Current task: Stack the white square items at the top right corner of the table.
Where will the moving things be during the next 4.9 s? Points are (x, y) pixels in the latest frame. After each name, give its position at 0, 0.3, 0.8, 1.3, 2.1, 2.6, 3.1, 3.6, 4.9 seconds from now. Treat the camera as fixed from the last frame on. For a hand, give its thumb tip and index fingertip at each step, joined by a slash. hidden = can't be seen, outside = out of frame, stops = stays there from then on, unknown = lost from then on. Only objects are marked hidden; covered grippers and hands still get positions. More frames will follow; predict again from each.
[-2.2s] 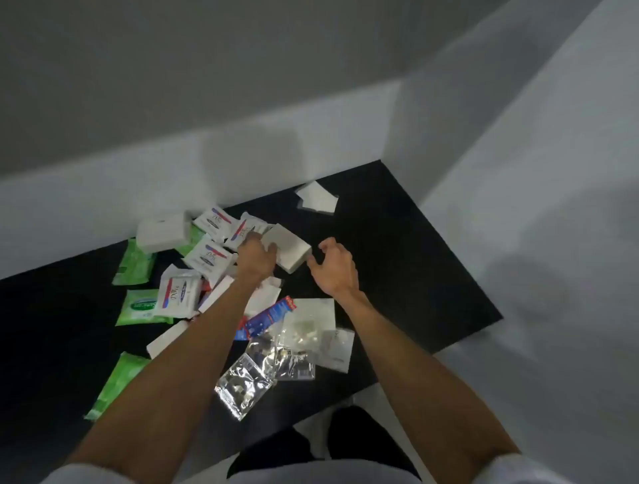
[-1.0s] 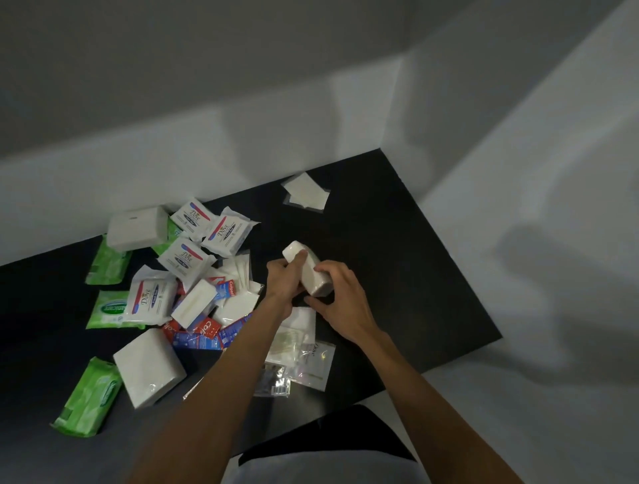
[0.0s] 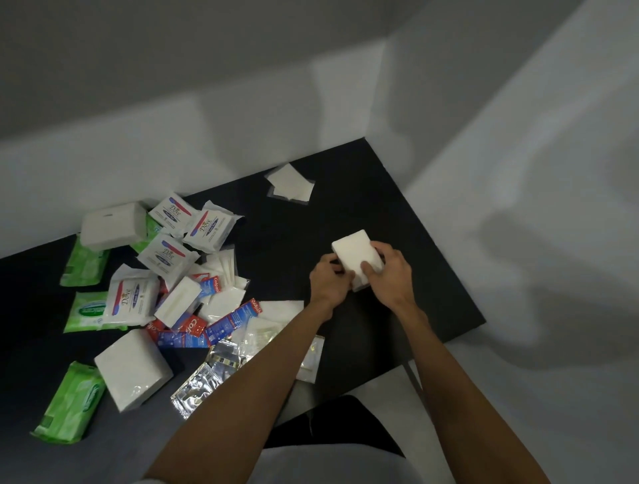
white square tissue pack: (357, 256) (363, 257) (364, 270) stops
white square tissue pack: (133, 369) (133, 369) (133, 369) (133, 369) (129, 374) (249, 334) (358, 265) (369, 251) (374, 251)
left hand: (353, 275)/(338, 258) (355, 270)/(340, 253) (225, 300)/(227, 293) (91, 358)/(92, 346) (109, 364)/(103, 355) (222, 322)/(220, 303) (345, 276)/(328, 256) (360, 260)/(341, 239) (224, 270)/(223, 263)
right hand: (364, 265)/(374, 243) (369, 263)/(380, 242) (276, 304)/(283, 287) (146, 378)/(161, 364) (136, 396)/(159, 378) (255, 352)/(271, 342) (374, 274)/(385, 266) (386, 258)/(393, 256) (332, 265)/(346, 249)

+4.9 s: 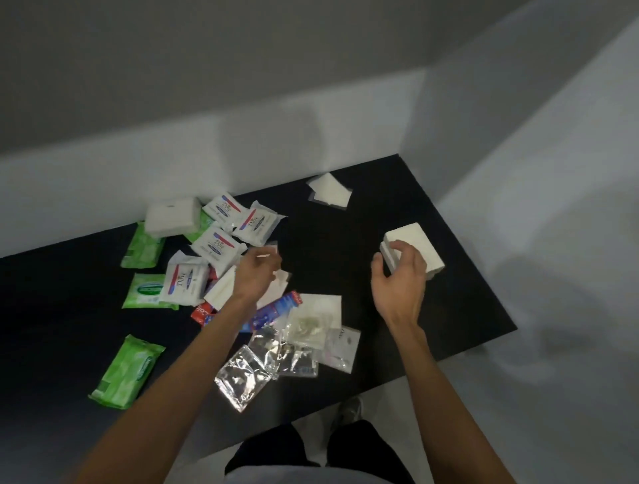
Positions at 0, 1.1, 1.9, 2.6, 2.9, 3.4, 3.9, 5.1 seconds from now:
white square tissue pack: (401, 271) (401, 271) (401, 271) (401, 271) (401, 271) (401, 271) (401, 271) (398, 228)
white square tissue pack: (415, 248) (409, 256) (409, 256) (409, 256) (409, 256) (409, 256) (409, 256) (402, 215)
white square tissue pack: (173, 217) (170, 215) (187, 235) (330, 267) (404, 257) (428, 240) (424, 240) (398, 188)
left hand: (275, 258)/(275, 252) (143, 223)/(143, 227) (159, 238)/(149, 229) (304, 271)/(306, 247) (378, 237)/(375, 232) (415, 240)/(394, 222) (415, 243)/(393, 227) (409, 196)/(393, 212)
right hand: (378, 256)/(392, 244) (172, 220)/(191, 220) (195, 236)/(212, 240) (343, 284)/(366, 257) (412, 284)/(437, 254) (425, 261)/(459, 232) (424, 253)/(453, 227) (419, 196)/(408, 204)

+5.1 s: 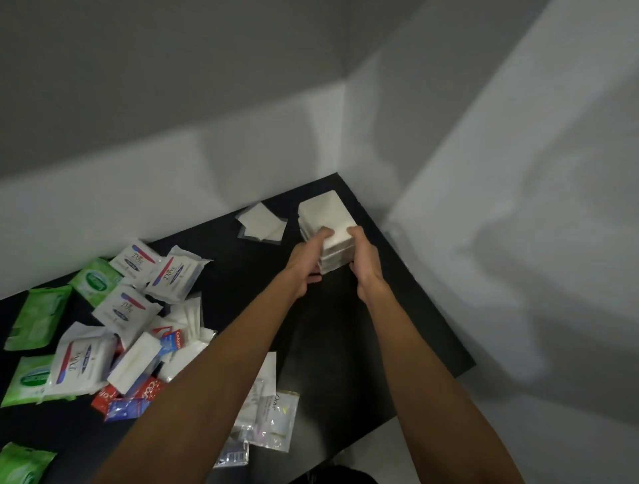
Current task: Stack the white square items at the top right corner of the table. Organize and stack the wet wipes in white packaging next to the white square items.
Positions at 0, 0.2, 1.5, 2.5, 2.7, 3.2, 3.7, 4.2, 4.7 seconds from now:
white square tissue pack: (335, 262) (328, 254) (318, 249) stops
white square tissue pack: (334, 250) (327, 242) (319, 235) stops
flat white packets in clear wrap: (262, 224) (262, 224) (263, 281) (211, 332) (209, 334) (204, 339) stops
white wet wipes pack: (177, 275) (177, 275) (177, 275) (177, 275) (177, 275) (180, 273) (239, 273) (282, 290) (275, 297)
left hand: (335, 231)/(326, 246) (326, 218)/(321, 235) (266, 310)/(277, 291) (126, 320)/(125, 307) (158, 294)/(144, 279) (178, 301)/(162, 278) (217, 295)/(210, 263) (269, 304)/(258, 293) (232, 304)/(224, 294)
right hand: (346, 229)/(340, 237) (340, 218)/(335, 227) (279, 308)/(280, 289) (194, 352)/(207, 341) (179, 299)/(190, 285) (180, 272)/(205, 257) (242, 278)/(264, 268) (289, 296)/(303, 279) (279, 295)/(294, 282)

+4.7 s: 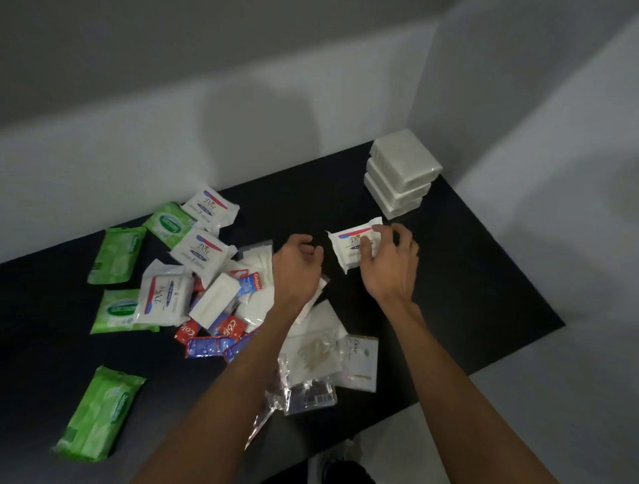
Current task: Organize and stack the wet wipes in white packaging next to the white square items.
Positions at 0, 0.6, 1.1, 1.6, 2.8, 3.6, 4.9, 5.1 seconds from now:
white wet wipes pack: (356, 244) (348, 254) stops
white wet wipes pack: (164, 295) (164, 295) (162, 293) (204, 285) (361, 236) (349, 243) stops
white wet wipes pack: (203, 251) (203, 251) (203, 251) (203, 251) (203, 251) (203, 251) (238, 235) (283, 233)
left hand: (316, 246)/(307, 237) (149, 294)/(142, 288) (146, 296)/(138, 296) (191, 279)/(190, 270) (340, 237)/(336, 235) (206, 233)/(207, 230) (217, 235)/(212, 237) (264, 240)/(258, 237)
right hand: (364, 241)/(376, 230) (182, 290)/(190, 285) (163, 309)/(176, 294) (225, 283)/(251, 273) (369, 232)/(384, 233) (261, 233)/(275, 226) (263, 245)/(271, 243) (315, 238)/(323, 230)

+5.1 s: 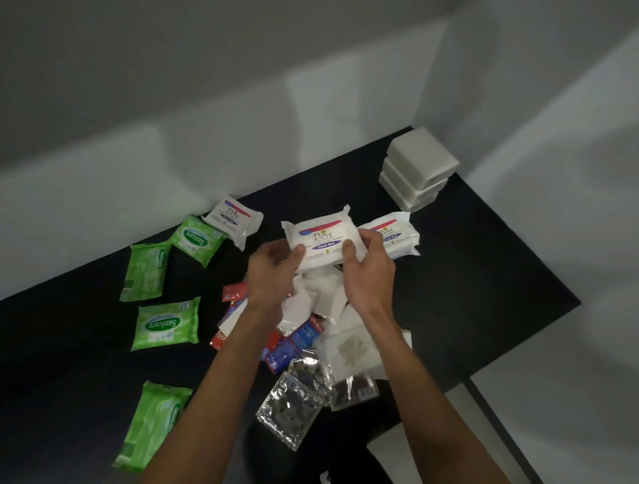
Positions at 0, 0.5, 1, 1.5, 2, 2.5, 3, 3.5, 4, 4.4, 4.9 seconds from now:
white wet wipes pack: (392, 233) (392, 233) (392, 233) (392, 233) (392, 233) (392, 233) (392, 233) (392, 233) (392, 233) (392, 233) (395, 250)
white wet wipes pack: (323, 239) (389, 226) (389, 227) (387, 227) (387, 234) (387, 234) (387, 234) (387, 234) (387, 234) (387, 234) (395, 242)
white wet wipes pack: (234, 219) (234, 219) (234, 219) (234, 219) (243, 220) (237, 218) (268, 204) (352, 205) (394, 218) (389, 224) (389, 225)
left hand: (301, 247)/(293, 244) (372, 231)/(365, 230) (379, 233)/(365, 233) (366, 231)/(356, 233) (227, 205)/(221, 200) (216, 215)/(219, 211) (240, 201)/(239, 205) (335, 219)/(324, 209) (381, 225)/(366, 218) (370, 225)/(361, 222) (368, 229)/(350, 229)
right hand: (351, 242)/(356, 233) (405, 224)/(413, 217) (405, 227)/(412, 220) (405, 222)/(421, 215) (280, 207)/(286, 206) (234, 230)/(255, 229) (271, 221)/(293, 210) (373, 195)/(380, 196) (414, 210)/(421, 215) (412, 215)/(419, 219) (417, 208)/(430, 213)

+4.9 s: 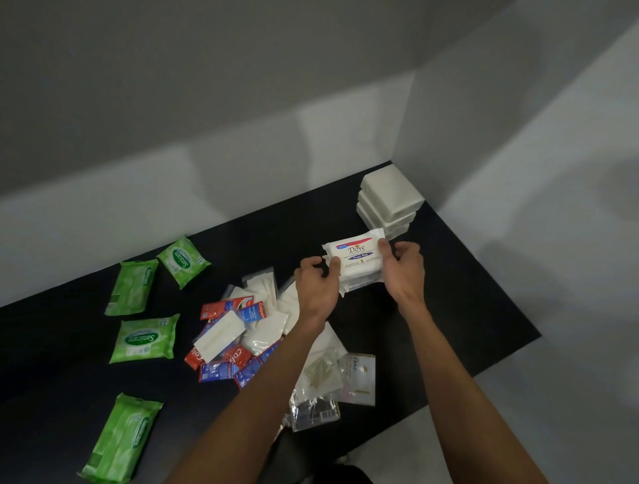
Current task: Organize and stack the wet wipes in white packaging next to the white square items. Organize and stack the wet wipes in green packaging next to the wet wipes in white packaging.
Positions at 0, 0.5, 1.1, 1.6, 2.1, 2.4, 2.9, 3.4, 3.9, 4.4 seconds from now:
white wet wipes pack: (359, 284) (359, 284) (338, 265) (339, 260) stops
white wet wipes pack: (359, 277) (359, 277) (337, 256) (338, 252) stops
white wet wipes pack: (358, 270) (358, 270) (337, 247) (337, 243) (339, 238) stops
white wet wipes pack: (356, 253) (356, 253) (337, 227) (337, 222) stops
green wet wipes pack: (121, 438) (121, 438) (121, 438) (121, 438) (121, 438) (121, 438) (103, 450) (109, 448) (140, 430) (145, 428)
left hand: (334, 257)/(320, 256) (350, 260)/(345, 270) (327, 217)/(334, 225) (327, 207)/(324, 222) (259, 261)/(259, 256) (166, 322)/(170, 318) (116, 417)/(121, 390) (132, 422)/(128, 410) (107, 413)/(109, 400) (128, 416)/(128, 405)
right hand: (380, 240)/(395, 244) (375, 246)/(367, 257) (339, 241)/(338, 249) (345, 231)/(345, 248) (313, 276)/(314, 277) (206, 334)/(208, 335) (115, 436)/(140, 410) (132, 426)/(151, 412) (170, 411)/(176, 402) (173, 414)/(185, 408)

